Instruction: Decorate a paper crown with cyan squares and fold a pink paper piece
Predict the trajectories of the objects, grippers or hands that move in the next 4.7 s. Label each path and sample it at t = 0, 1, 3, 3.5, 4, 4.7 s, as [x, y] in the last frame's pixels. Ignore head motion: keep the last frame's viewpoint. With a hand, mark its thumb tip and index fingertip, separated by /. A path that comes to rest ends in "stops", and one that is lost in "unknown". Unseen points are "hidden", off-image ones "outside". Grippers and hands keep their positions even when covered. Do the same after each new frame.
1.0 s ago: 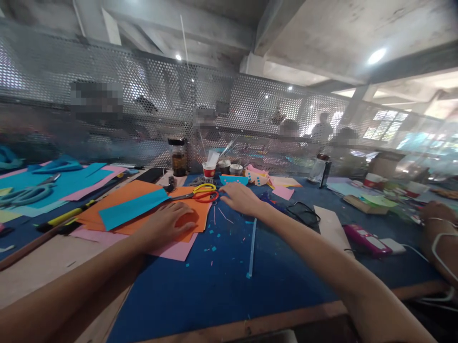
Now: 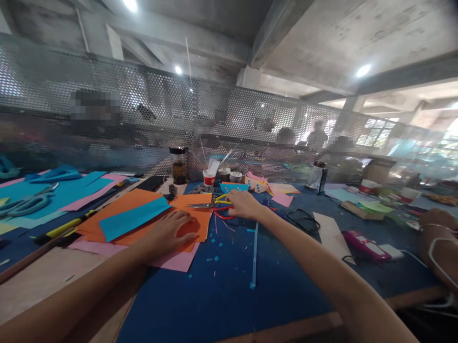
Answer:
red and yellow scissors: [217, 205] [244, 206] [300, 201] stops
orange paper sheets: [154, 219] [154, 219] [154, 219] [154, 219] [154, 219] [146, 211]
left hand: [197, 234]/[196, 223] [196, 236]/[196, 222] [188, 223]/[188, 221] unknown
right hand: [230, 210]/[227, 205] [237, 217]/[238, 213] [298, 201]/[300, 201] [231, 215]/[226, 211] [209, 222]/[205, 217] [213, 223]/[206, 213]

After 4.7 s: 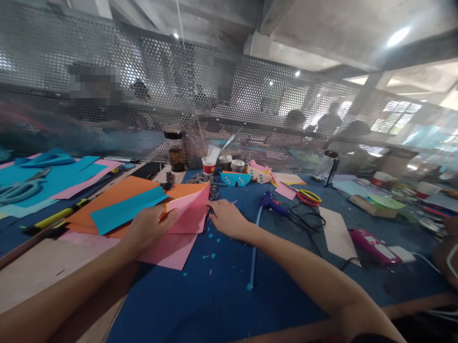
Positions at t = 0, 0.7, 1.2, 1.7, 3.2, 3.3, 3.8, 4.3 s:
pink paper sheet: [190, 210] [188, 210] [193, 213] [189, 208] [163, 191] [170, 194] [182, 207] [183, 213]
orange paper sheets: [140, 202] [139, 208] [146, 206] [144, 205] [104, 204] [113, 204] [130, 201] [133, 203]
left hand: [176, 209]/[159, 224] [178, 209]/[162, 223] [186, 215]/[180, 217] [177, 214]/[180, 200] [147, 187]/[144, 186] [156, 192]/[152, 192] [181, 204]/[169, 213] [181, 207]/[181, 214]
right hand: [211, 215]/[205, 205] [210, 213]/[199, 206] [206, 216]/[194, 207] [197, 218]/[187, 196] [179, 256]/[180, 245] [180, 251]/[179, 242] [189, 210]/[185, 201] [186, 209]/[186, 207]

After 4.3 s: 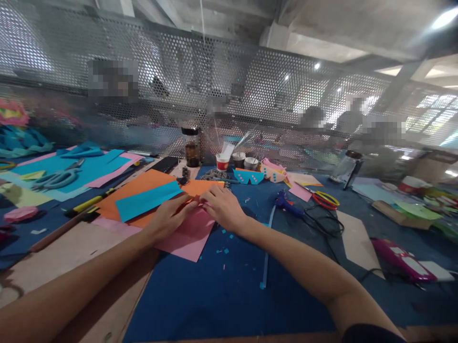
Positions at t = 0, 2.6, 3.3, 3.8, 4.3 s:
pink paper sheet: [198, 207] [202, 215] [200, 218] [203, 217] [231, 166]
left hand: [197, 201]/[196, 208] [198, 204]/[192, 216] [188, 220]/[200, 213] [191, 213]/[199, 211] [202, 213]/[203, 211]
right hand: [201, 203]/[201, 201] [216, 219]/[217, 225] [214, 216]/[216, 221] [247, 191]/[245, 196] [298, 114]/[303, 116]

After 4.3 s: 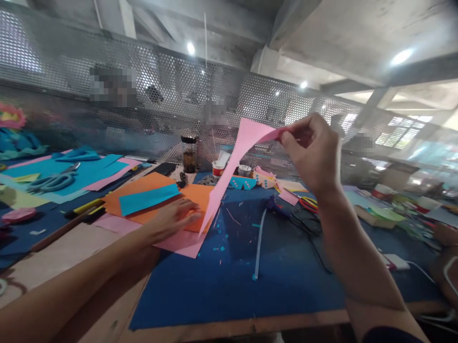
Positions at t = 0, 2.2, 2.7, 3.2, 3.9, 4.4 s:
pink paper sheet: [229, 171] hidden hidden [211, 202] [210, 194] [213, 196]
blue hot glue gun: [276, 207] [309, 205] [310, 205] [312, 201] [315, 207] [315, 207]
right hand: [281, 133]/[285, 134] [314, 213]/[320, 209] [318, 211]/[322, 208] [316, 202]/[308, 197] [266, 266]/[262, 266] [253, 241]/[250, 243]

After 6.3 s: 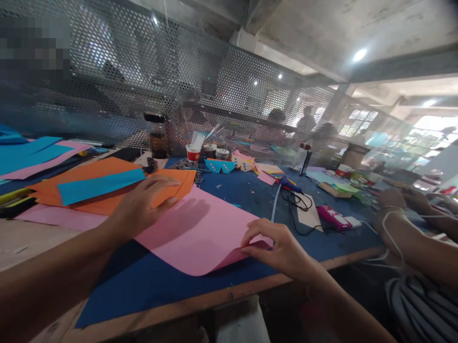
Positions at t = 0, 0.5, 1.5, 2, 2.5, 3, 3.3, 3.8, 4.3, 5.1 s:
pink paper sheet: [197, 232] [203, 222] [203, 217] [204, 218] [210, 219] [214, 218] stops
left hand: [175, 196]/[177, 185] [211, 245]/[203, 252] [202, 236]/[189, 247] [198, 233]/[194, 216] [217, 216]/[214, 215] [219, 211]/[217, 212] [217, 210]/[216, 210] [219, 209]/[217, 210] [213, 211]/[214, 211] [214, 211]/[214, 209]
right hand: [239, 247]/[243, 247] [235, 229]/[235, 218] [254, 228]/[255, 226] [260, 224]/[259, 224] [261, 227]/[258, 224] [268, 222]/[263, 221] [269, 223]/[264, 221] [270, 221]/[265, 219] stops

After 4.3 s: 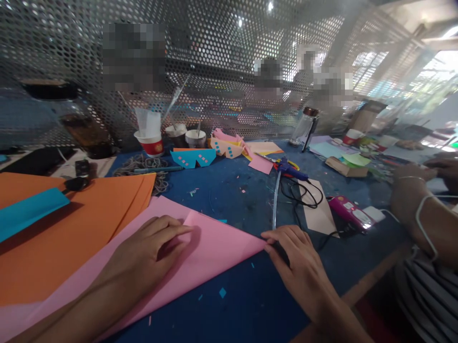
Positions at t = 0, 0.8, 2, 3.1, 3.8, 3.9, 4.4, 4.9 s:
right hand: [271, 241]/[263, 238] [269, 241]/[263, 236] [273, 239]/[269, 244] [273, 239]/[270, 245] stops

